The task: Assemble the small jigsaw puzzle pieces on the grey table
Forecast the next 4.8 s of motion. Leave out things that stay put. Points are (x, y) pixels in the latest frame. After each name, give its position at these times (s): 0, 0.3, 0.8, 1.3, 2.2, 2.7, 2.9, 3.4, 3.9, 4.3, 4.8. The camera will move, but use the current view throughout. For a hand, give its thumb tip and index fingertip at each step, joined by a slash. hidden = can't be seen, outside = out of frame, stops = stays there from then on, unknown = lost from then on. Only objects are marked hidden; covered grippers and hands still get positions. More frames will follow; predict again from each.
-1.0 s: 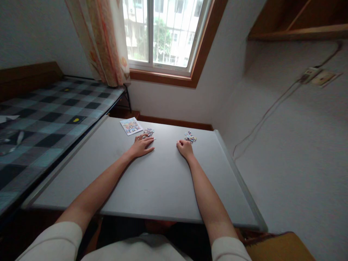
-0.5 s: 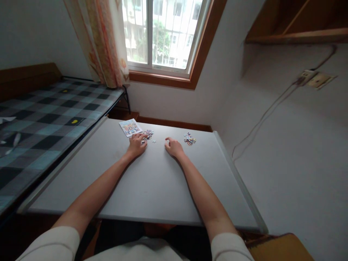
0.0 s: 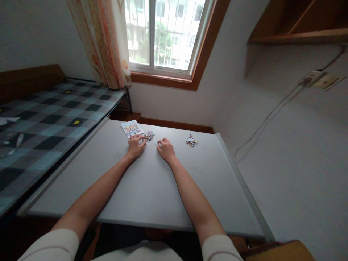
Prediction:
small white jigsaw piece: (155, 144) (156, 144) (159, 143) (160, 142) hidden hidden hidden (159, 140) (160, 138) stops

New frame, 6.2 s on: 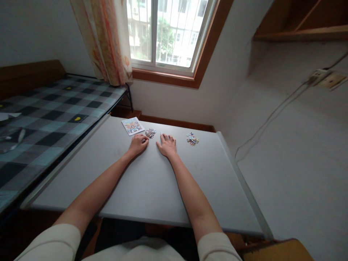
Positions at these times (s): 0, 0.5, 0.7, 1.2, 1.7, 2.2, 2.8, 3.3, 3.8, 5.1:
right hand: (157, 142)/(161, 134) (164, 139)/(164, 142) (163, 141)/(164, 146) stops

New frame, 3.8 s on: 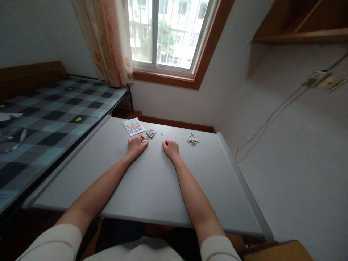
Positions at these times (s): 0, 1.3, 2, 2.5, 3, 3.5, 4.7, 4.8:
small dark-patterned jigsaw piece: (145, 141) (145, 141) (146, 141) (146, 141) (147, 141) (151, 142) (155, 143) (155, 143)
left hand: (147, 141)/(144, 141) (146, 142)/(144, 142) (148, 142)/(146, 142) (148, 142)/(145, 142) (148, 143)/(147, 141) (152, 143)/(150, 142) (155, 145)/(154, 142) (154, 145)/(153, 144)
right hand: (164, 142)/(164, 147) (163, 142)/(164, 147) (164, 142)/(164, 147) (163, 142)/(164, 147) (163, 142)/(164, 146) (163, 141)/(162, 144) (158, 143)/(157, 145) (158, 143)/(157, 146)

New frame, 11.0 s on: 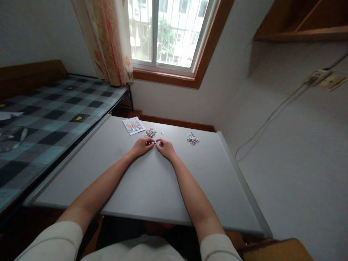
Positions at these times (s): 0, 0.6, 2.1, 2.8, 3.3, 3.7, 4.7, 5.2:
left hand: (154, 144)/(154, 143) (154, 144)/(154, 144) (153, 144)/(153, 138) (153, 144)/(153, 138) (153, 143)/(153, 139) (152, 143)/(153, 139) (152, 143)/(153, 139) (149, 139)/(149, 135)

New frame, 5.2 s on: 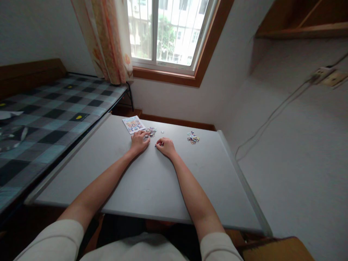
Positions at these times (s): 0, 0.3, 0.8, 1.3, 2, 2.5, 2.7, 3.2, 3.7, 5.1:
small multicolored jigsaw piece: hidden hidden hidden (151, 136) (152, 137) (154, 138) (154, 139) (154, 139) (156, 140) (159, 137)
left hand: (149, 138)/(149, 134) (147, 137)/(146, 134) (151, 142)/(153, 137) (151, 141)/(153, 138) (152, 142)/(153, 138) (153, 142)/(154, 139) (152, 142)/(154, 139) (153, 142)/(154, 140) (153, 143)/(156, 142) (156, 148)/(157, 146)
right hand: (156, 145)/(157, 145) (157, 144)/(157, 145) (156, 145)/(157, 145) (157, 144)/(157, 145) (157, 144)/(157, 145) (157, 143)/(157, 145) (157, 143)/(157, 145) (157, 143)/(157, 145) (157, 143)/(157, 145) (160, 138)/(161, 140)

